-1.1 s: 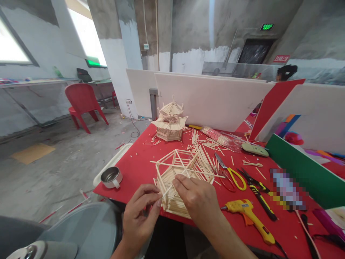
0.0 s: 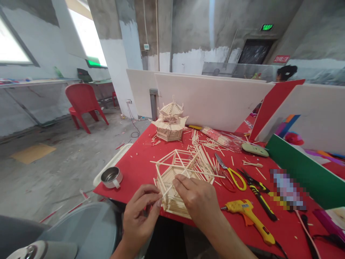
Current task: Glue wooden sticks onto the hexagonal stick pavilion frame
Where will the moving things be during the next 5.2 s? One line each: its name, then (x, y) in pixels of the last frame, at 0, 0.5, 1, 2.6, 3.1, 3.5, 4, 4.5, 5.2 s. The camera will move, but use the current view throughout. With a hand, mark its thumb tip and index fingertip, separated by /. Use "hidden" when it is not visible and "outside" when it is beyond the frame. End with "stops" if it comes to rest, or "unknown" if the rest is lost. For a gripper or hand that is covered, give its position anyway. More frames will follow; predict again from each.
thin wooden stick: (181, 174) (181, 174) (181, 174) (189, 178) stops
left hand: (159, 201)/(163, 201) (159, 201)/(162, 200) (158, 201)/(163, 200) (154, 195)/(150, 193) (153, 192)/(150, 185) (155, 186)/(153, 173) (153, 189)/(153, 175) (153, 193)/(154, 180) (158, 206)/(160, 195)
right hand: (181, 186)/(174, 181) (181, 186)/(174, 181) (182, 185)/(174, 180) (222, 210)/(214, 221) (216, 210)/(209, 216) (205, 228)/(202, 214) (193, 217)/(199, 201) (196, 223)/(201, 207) (194, 218)/(197, 202)

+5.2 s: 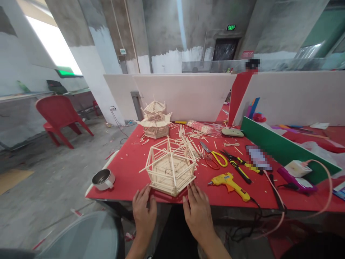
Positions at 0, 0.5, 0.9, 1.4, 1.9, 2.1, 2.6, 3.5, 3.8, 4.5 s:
yellow hot glue gun: (227, 181) (227, 181) (227, 179) (241, 170) (199, 152) (192, 151) (187, 153) (192, 130) (202, 130) (220, 175)
thin wooden stick: (162, 158) (162, 158) (162, 158) (162, 158) (162, 158) (162, 158) (162, 158) (162, 158) (162, 158) (169, 154)
left hand: (152, 196)/(153, 186) (154, 199)/(157, 188) (154, 197)/(158, 191) (149, 185)/(152, 183) (150, 181)/(152, 178) (151, 181)/(153, 179) (151, 181)/(153, 178) (136, 168)/(138, 167) (155, 159)/(155, 163) (162, 154)/(162, 158)
right hand: (186, 198)/(187, 185) (216, 193)/(213, 181) (234, 188)/(233, 179) (241, 183)/(242, 184) (204, 160)/(211, 152) (202, 156)/(204, 149) (200, 155)/(203, 151) (199, 138)/(202, 133) (200, 139)/(208, 139) (228, 178)/(221, 172)

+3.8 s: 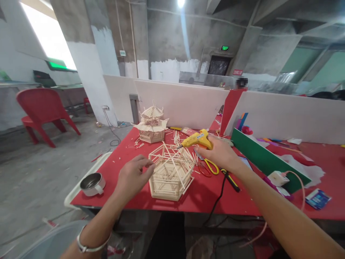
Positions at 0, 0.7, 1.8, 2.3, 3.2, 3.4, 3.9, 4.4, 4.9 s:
yellow hot glue gun: (200, 139) (213, 182) (209, 186) stops
left hand: (153, 164)/(153, 169) (160, 160)/(159, 164) (164, 163)/(160, 171) (165, 163)/(162, 170) (152, 181)/(140, 187) (152, 177)/(141, 188) (152, 177)/(139, 188) (168, 162)/(163, 168) (167, 161)/(162, 168)
right hand: (197, 147)/(205, 148) (220, 186)/(214, 180) (189, 160)/(185, 163) (188, 160)/(184, 163) (189, 161)/(184, 163) (189, 161)/(184, 163) (189, 161)/(184, 163) (187, 161)/(184, 163) (186, 160)/(188, 169)

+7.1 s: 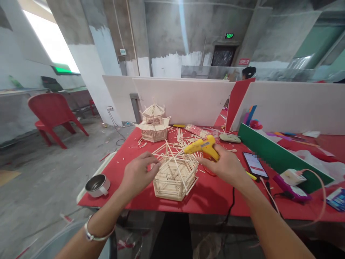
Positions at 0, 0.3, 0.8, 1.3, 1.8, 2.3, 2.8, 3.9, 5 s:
yellow hot glue gun: (205, 146) (189, 144) (188, 144) (188, 145) (188, 145) (187, 146) (187, 147) (187, 148) (188, 149)
left hand: (159, 163)/(158, 166) (165, 163)/(163, 167) stops
right hand: (201, 158)/(207, 154) (191, 154)/(194, 148) (189, 153)/(193, 148) (188, 152)/(193, 149) (189, 152)/(193, 150) (189, 153)/(193, 151) stops

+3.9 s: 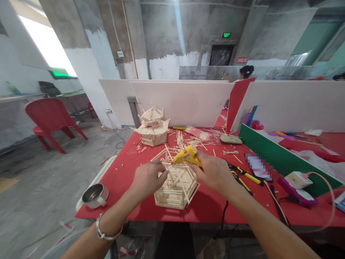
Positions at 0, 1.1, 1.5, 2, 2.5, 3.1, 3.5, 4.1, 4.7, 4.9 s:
yellow hot glue gun: (188, 155) (189, 155) (190, 156) (190, 163) (188, 166) (188, 160) stops
right hand: (191, 162)/(195, 159) (191, 163)/(195, 159) (193, 164)/(196, 160) (195, 171)/(195, 165) (195, 175)/(194, 168) (194, 170)/(194, 163) stops

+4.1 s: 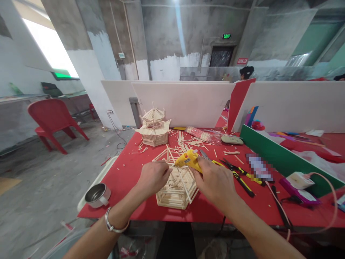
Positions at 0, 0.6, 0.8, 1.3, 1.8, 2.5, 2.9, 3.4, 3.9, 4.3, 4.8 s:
yellow hot glue gun: (189, 159) (190, 159) (190, 159) (190, 159) (190, 159) (190, 159) (191, 158) (193, 157) (196, 157) (200, 157) (202, 156)

